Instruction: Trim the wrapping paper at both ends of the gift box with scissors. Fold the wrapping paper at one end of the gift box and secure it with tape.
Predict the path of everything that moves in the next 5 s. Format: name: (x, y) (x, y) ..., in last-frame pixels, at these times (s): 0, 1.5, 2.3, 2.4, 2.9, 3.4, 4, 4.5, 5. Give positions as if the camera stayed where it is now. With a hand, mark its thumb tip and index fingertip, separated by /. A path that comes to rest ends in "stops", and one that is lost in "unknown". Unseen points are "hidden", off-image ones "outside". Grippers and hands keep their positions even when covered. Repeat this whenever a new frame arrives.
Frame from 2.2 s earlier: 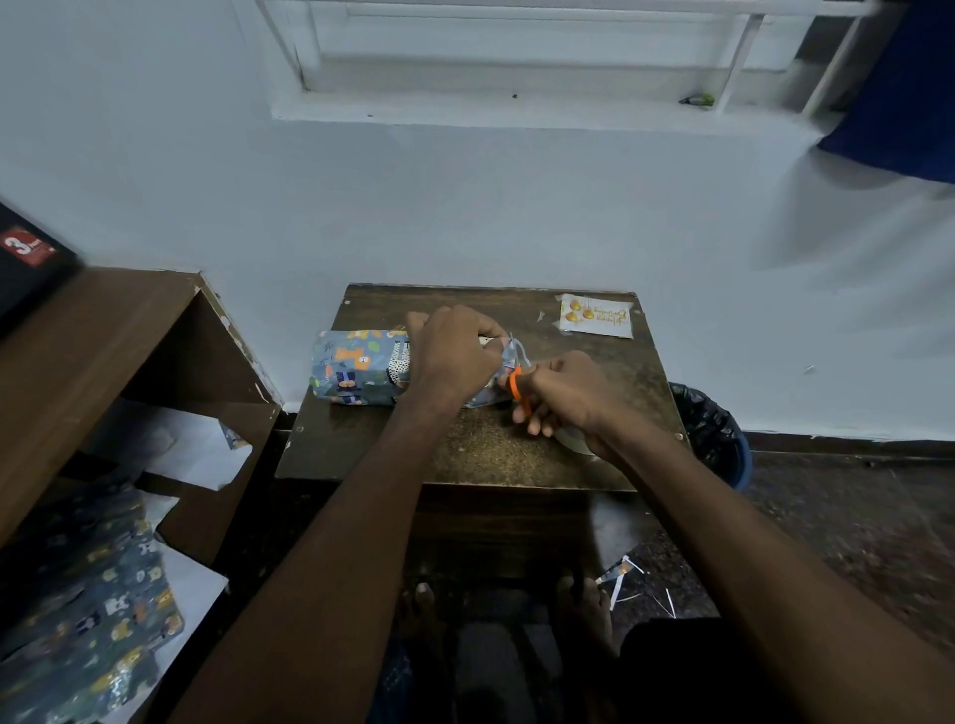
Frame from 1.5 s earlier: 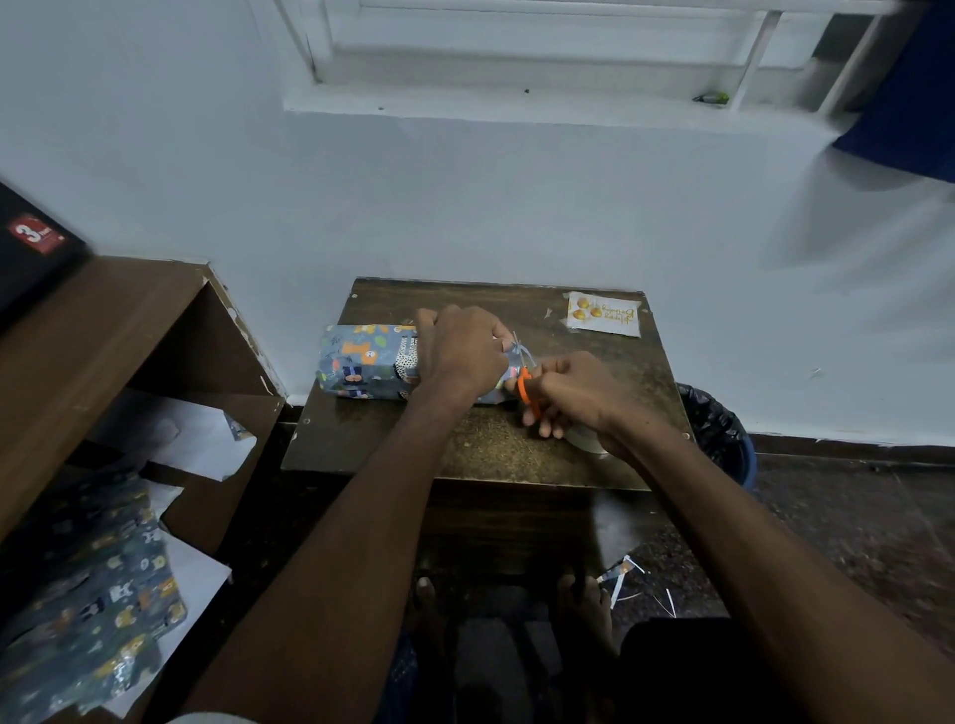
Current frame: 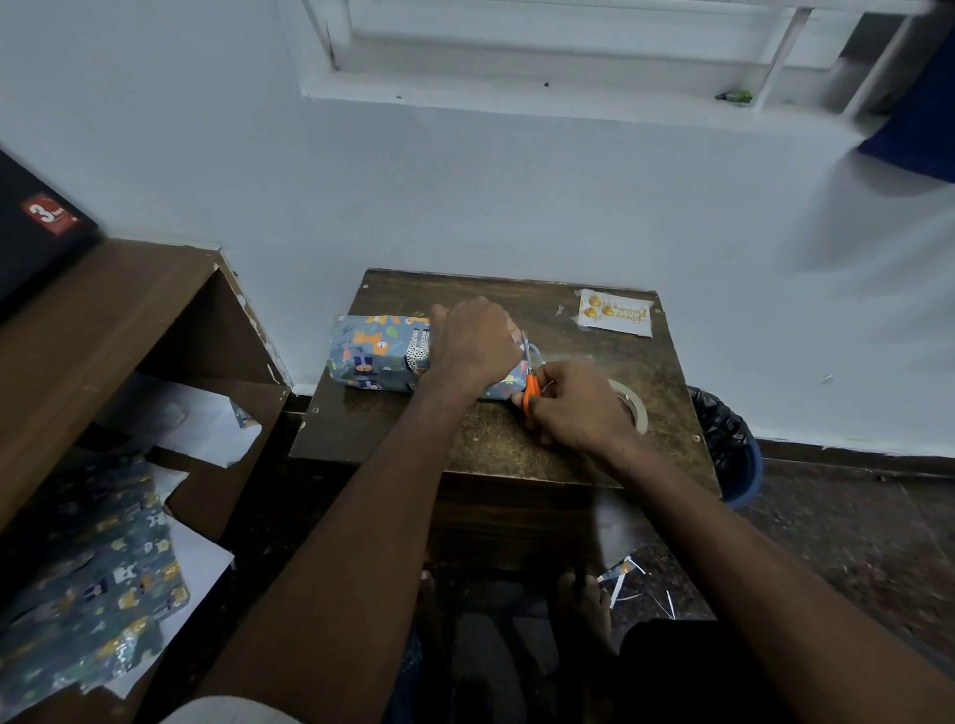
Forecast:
gift box in blue patterned wrapping paper: (422, 355) (432, 354) (432, 354) (432, 354) (442, 354) (496, 319) (501, 347) (486, 325) (502, 303)
orange-handled scissors: (531, 382) (614, 337) (616, 333) (625, 338) (614, 355) (642, 360) stops
left hand: (505, 335)/(511, 339) (563, 367)/(538, 348) (516, 274)/(531, 278) (507, 275)/(520, 279) (498, 394)/(503, 316) (517, 314)/(474, 235) (485, 301)/(479, 307) (475, 297)/(463, 248) (490, 330)/(473, 272)
right hand: (518, 395)/(528, 401) (602, 358)/(600, 357) (619, 346)/(618, 338) (629, 337)/(640, 337) (643, 356)/(634, 342) (549, 300)/(524, 284) (530, 285)/(499, 322) (509, 341)/(523, 272) (525, 336)/(537, 284)

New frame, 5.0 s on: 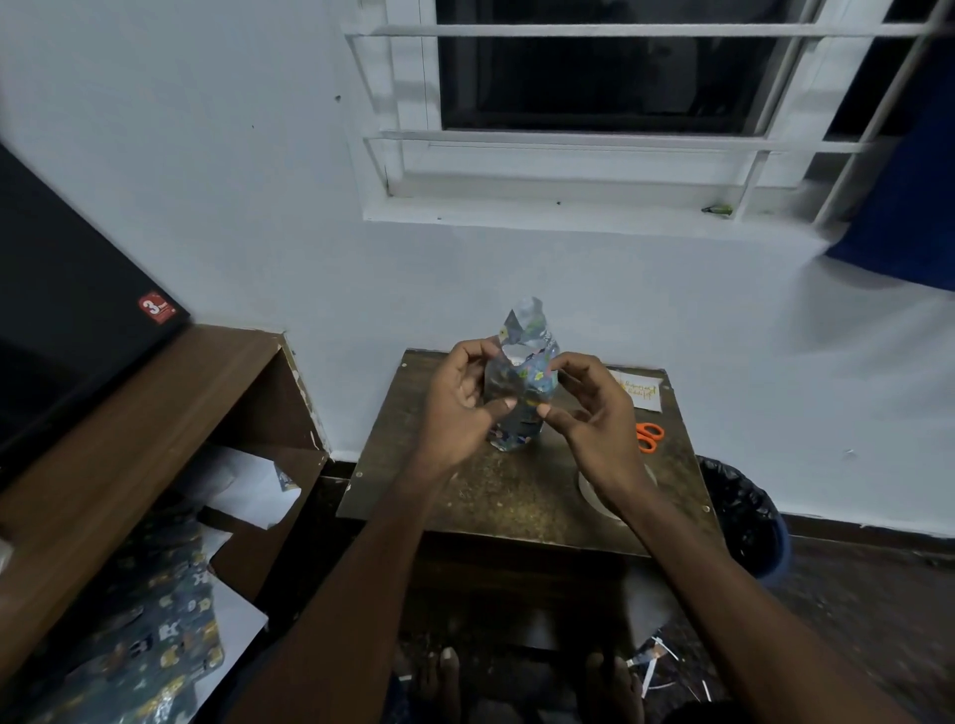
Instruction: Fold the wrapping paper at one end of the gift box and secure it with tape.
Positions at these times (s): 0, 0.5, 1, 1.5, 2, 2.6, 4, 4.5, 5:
gift box in blue patterned wrapping paper: (521, 385) (521, 386) (515, 383) (514, 383) (503, 398) (502, 392) (517, 411) (514, 428) (510, 432)
left hand: (511, 407)/(497, 359) (518, 414)/(499, 367) (527, 403)/(488, 355) (521, 375)/(493, 366) (510, 346)/(494, 350) (496, 343)/(481, 306) (523, 377)/(516, 348) (520, 357)/(518, 358) (514, 356)/(525, 349)
right hand: (541, 412)/(550, 370) (535, 411)/(534, 377) (528, 401)/(524, 379) (521, 396)/(516, 375) (513, 408)/(519, 369) (496, 415)/(497, 361) (538, 390)/(537, 363) (542, 377)/(527, 360) (532, 381)/(548, 357)

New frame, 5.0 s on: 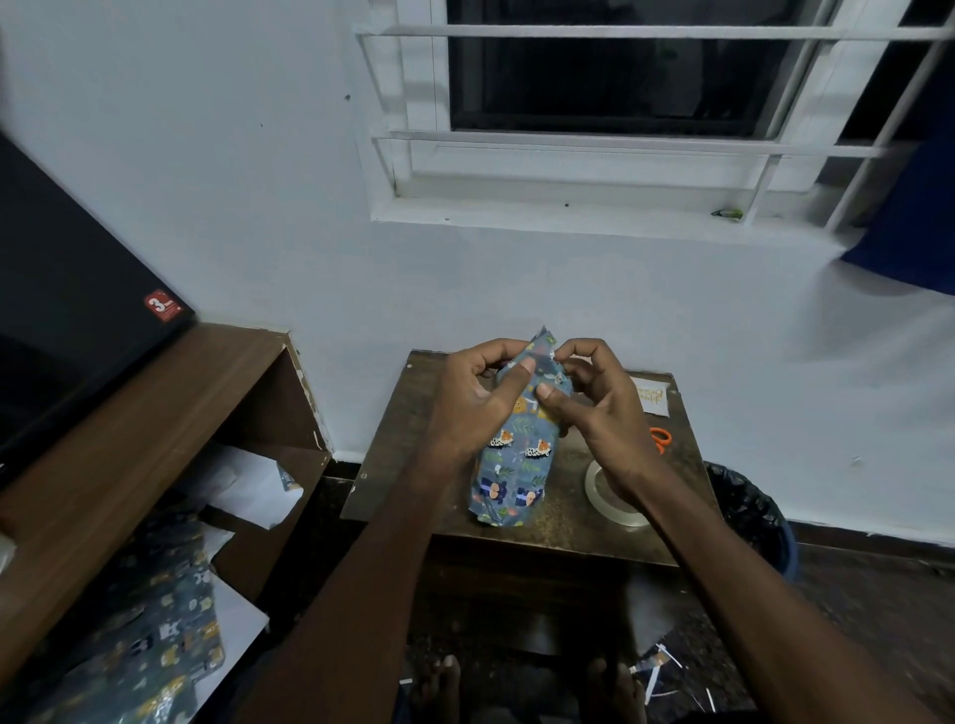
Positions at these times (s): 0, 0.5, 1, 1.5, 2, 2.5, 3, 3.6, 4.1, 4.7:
gift box in blue patterned wrapping paper: (518, 436) (520, 430) (516, 429) (504, 437) (495, 432) (506, 428) (502, 430) (501, 399) (507, 390) (516, 398)
left hand: (523, 359)/(534, 352) (504, 349)/(529, 371) (498, 339)/(507, 323) (515, 337)/(524, 332) (478, 331)/(498, 331) (488, 336)/(511, 339) (512, 352)/(509, 345) (527, 356)/(494, 365) (496, 305)/(517, 326) (526, 362)/(510, 358)
right hand: (540, 384)/(557, 360) (541, 394)/(559, 365) (533, 391)/(535, 371) (514, 397)/(513, 378) (497, 411)/(499, 394) (517, 395)/(517, 379) (519, 395)/(515, 378) (522, 419)/(517, 396) (531, 412)/(527, 388) (532, 416)/(534, 400)

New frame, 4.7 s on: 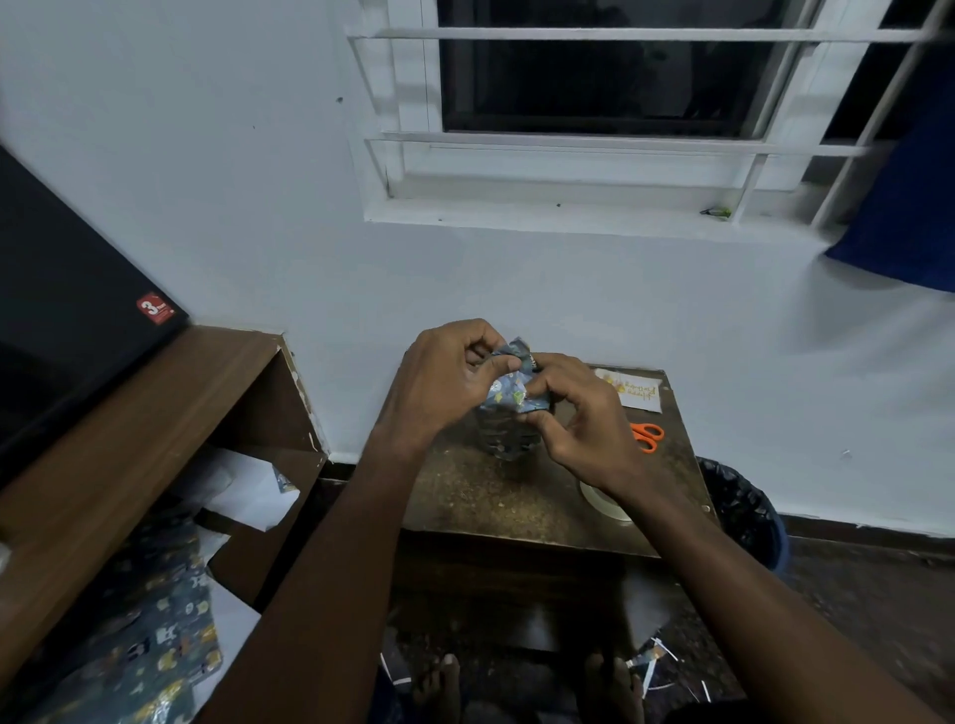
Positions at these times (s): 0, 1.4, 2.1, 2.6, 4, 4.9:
gift box in blue patterned wrapping paper: (510, 396) (536, 415) (525, 434) (520, 436) (522, 404) (517, 406)
left hand: (520, 360)/(504, 356) (533, 354)/(533, 359) (517, 350)/(519, 360) (510, 349)/(512, 365) (520, 347)/(525, 352) (523, 358)/(521, 326)
right hand: (526, 413)/(529, 397) (555, 365)/(558, 380) (557, 381)/(547, 359) (553, 380)/(541, 360) (534, 396)/(540, 371) (532, 387)/(536, 371)

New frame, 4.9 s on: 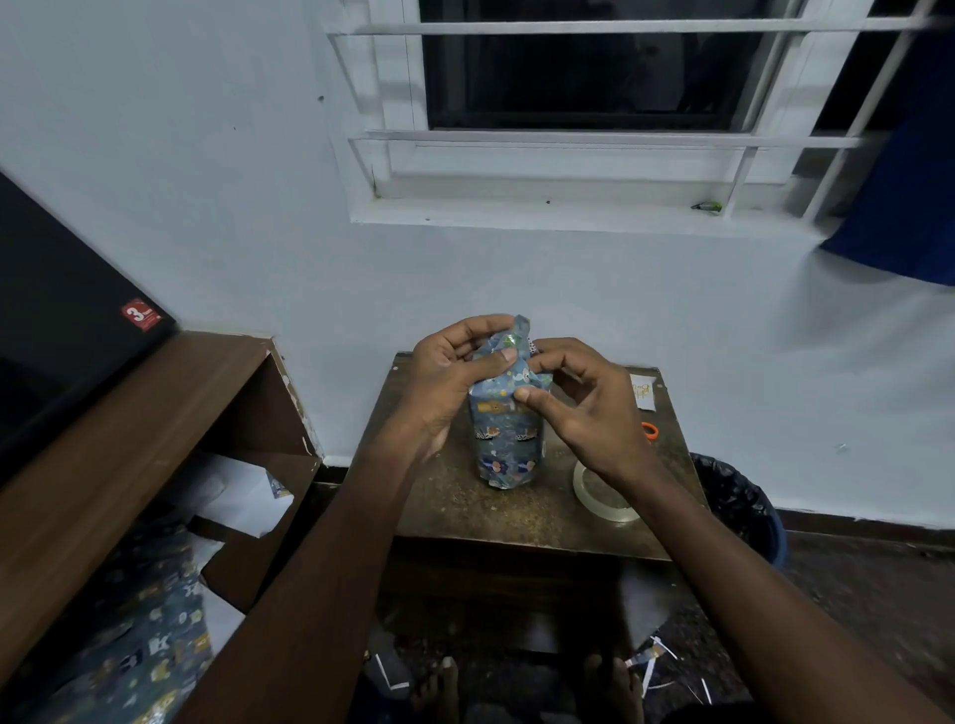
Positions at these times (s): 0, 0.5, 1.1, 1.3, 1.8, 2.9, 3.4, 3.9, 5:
gift box in blue patterned wrapping paper: (506, 409) (521, 410) (516, 436) (510, 417) (510, 388) (509, 399) (495, 406) (493, 411) (490, 452)
left hand: (512, 360)/(509, 327) (513, 359)/(516, 346) (494, 350)/(503, 372) (458, 332)/(485, 354) (519, 356)/(477, 346) (475, 344)/(468, 332) (474, 343)/(465, 350) (448, 335)/(460, 345) (444, 361)/(448, 343)
right hand: (520, 390)/(525, 373) (526, 382)/(542, 335) (504, 406)/(544, 369) (498, 417)/(529, 367) (507, 409)/(519, 350) (506, 439)/(506, 372) (501, 451)/(493, 387) (500, 456)/(488, 395) (486, 468)/(470, 387)

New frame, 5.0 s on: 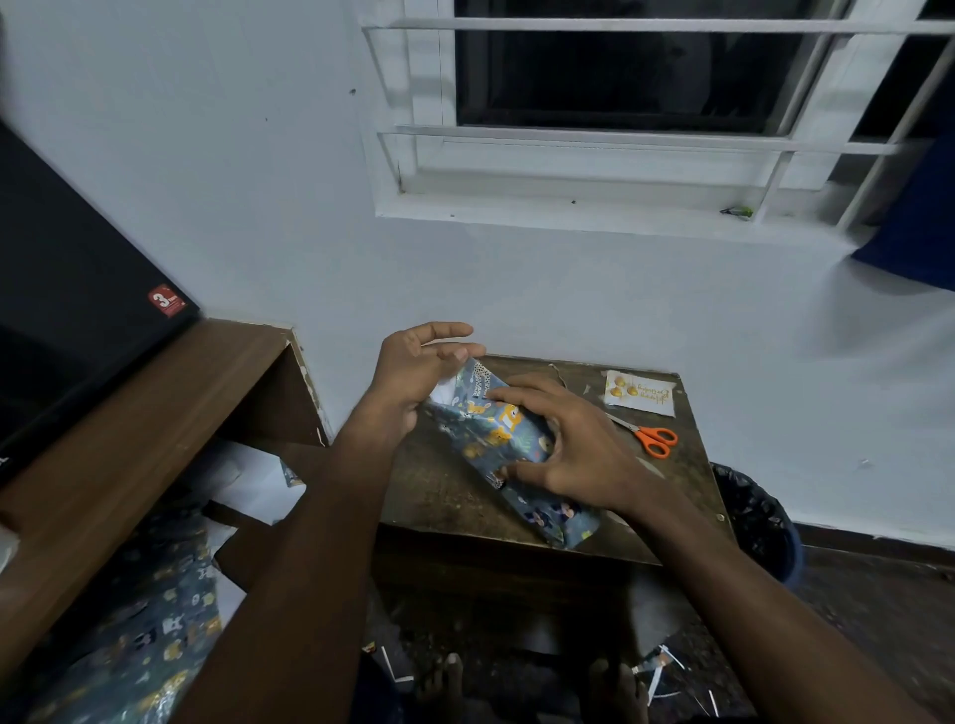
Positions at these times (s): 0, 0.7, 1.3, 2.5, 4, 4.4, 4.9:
gift box in blue patterned wrapping paper: (509, 451) (523, 424) (512, 437) (529, 386) stops
left hand: (465, 358)/(470, 340) (458, 303)/(491, 331) (486, 402)/(489, 380) (531, 428)/(524, 360) (525, 421)/(515, 378) (529, 414)/(524, 376) (535, 396)/(512, 364)
right hand: (505, 467)/(492, 385) (515, 436)/(527, 358) (508, 465)/(496, 380) (538, 426)/(545, 381) (541, 404)/(540, 395) (537, 390)/(537, 410) (543, 386)/(534, 396)

